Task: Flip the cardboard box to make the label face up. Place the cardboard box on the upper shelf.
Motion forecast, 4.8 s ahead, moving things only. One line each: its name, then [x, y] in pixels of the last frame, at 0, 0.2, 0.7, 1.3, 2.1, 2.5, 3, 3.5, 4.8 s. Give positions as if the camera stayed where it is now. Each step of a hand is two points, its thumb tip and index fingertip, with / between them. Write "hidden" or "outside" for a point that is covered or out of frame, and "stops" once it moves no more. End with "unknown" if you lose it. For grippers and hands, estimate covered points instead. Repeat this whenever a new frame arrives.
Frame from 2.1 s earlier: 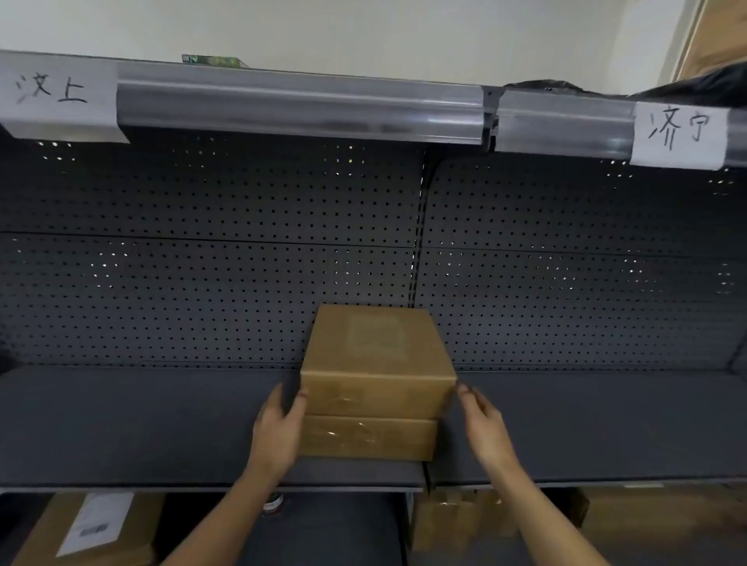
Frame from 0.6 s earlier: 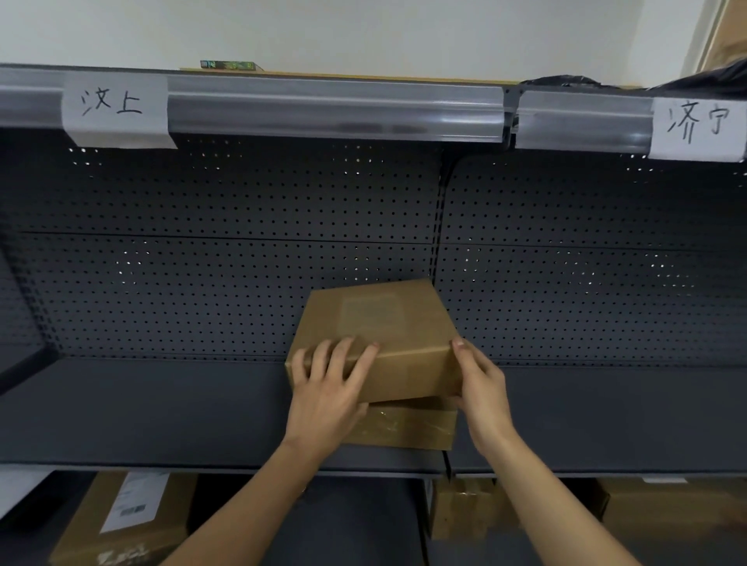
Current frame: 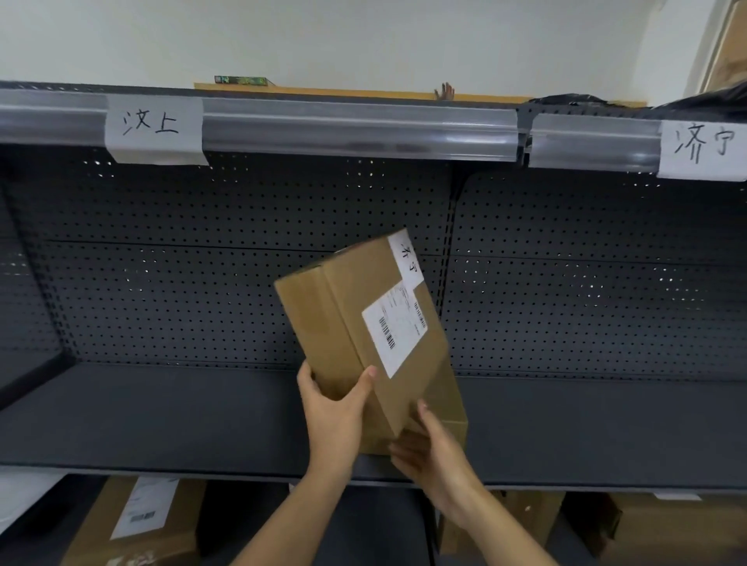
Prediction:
cardboard box labeled 济宁: [362, 333] [368, 339] [395, 334] [423, 331] [685, 298] outside [691, 48] [621, 91] [615, 101]
left hand: [376, 369]/[325, 347] [373, 377]/[336, 366] [325, 365]/[278, 344] [341, 378]/[327, 342] [510, 368]/[476, 291] [590, 185]/[554, 118] outside/[595, 23] [564, 30]/[547, 68] [468, 256]/[468, 228]
right hand: [415, 401]/[398, 410] [411, 399]/[389, 401] [458, 377]/[460, 360] [506, 384]/[510, 356] outside outside outside [731, 39]/[715, 58] [548, 249]/[548, 222]

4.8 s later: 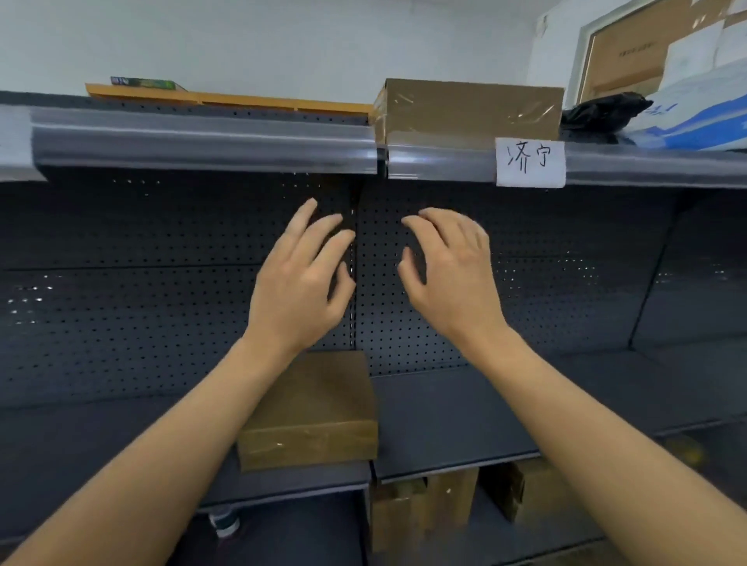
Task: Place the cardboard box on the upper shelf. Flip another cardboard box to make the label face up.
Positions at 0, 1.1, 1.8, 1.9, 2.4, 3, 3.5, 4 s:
cardboard box labeled 汶上: [310, 411] [310, 405] [302, 388] [302, 385] [286, 384] [277, 379] [277, 382] [296, 390]
left hand: [339, 263]/[340, 236] [282, 437]/[260, 404] [267, 435]/[244, 402] [268, 432]/[245, 399] [294, 465]/[287, 395] [273, 410]/[236, 394] [265, 423]/[240, 409] [222, 427]/[211, 398]
right hand: [410, 252]/[411, 227] [346, 415]/[364, 409] [356, 381]/[359, 387] [358, 379]/[358, 387] [346, 374]/[347, 382] [333, 432]/[323, 437] [343, 416]/[334, 399] [370, 398]/[372, 373]

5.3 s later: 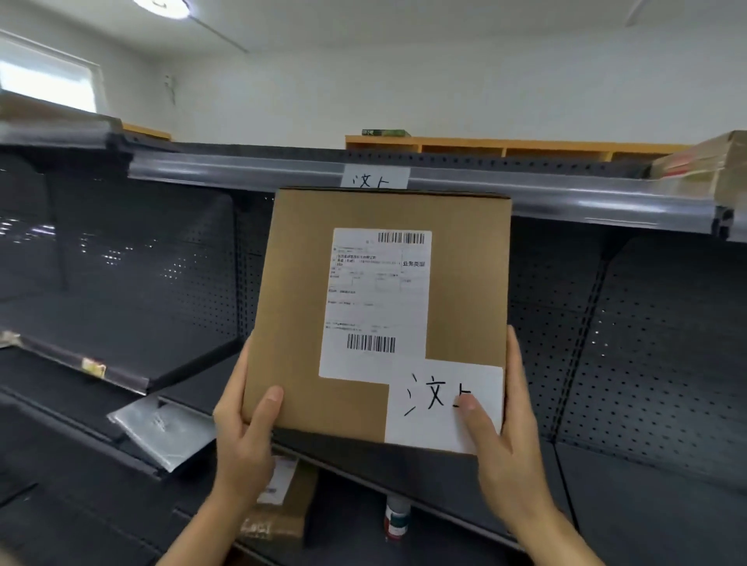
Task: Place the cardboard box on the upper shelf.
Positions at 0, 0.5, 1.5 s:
cardboard box labeled 汶上: [382, 317] [384, 151] [396, 151]
left hand: [274, 385]/[264, 335] [289, 155]/[287, 149] [355, 111]/[340, 139]
right hand: [460, 392]/[509, 320] [471, 125]/[487, 111] [433, 123]/[441, 147]

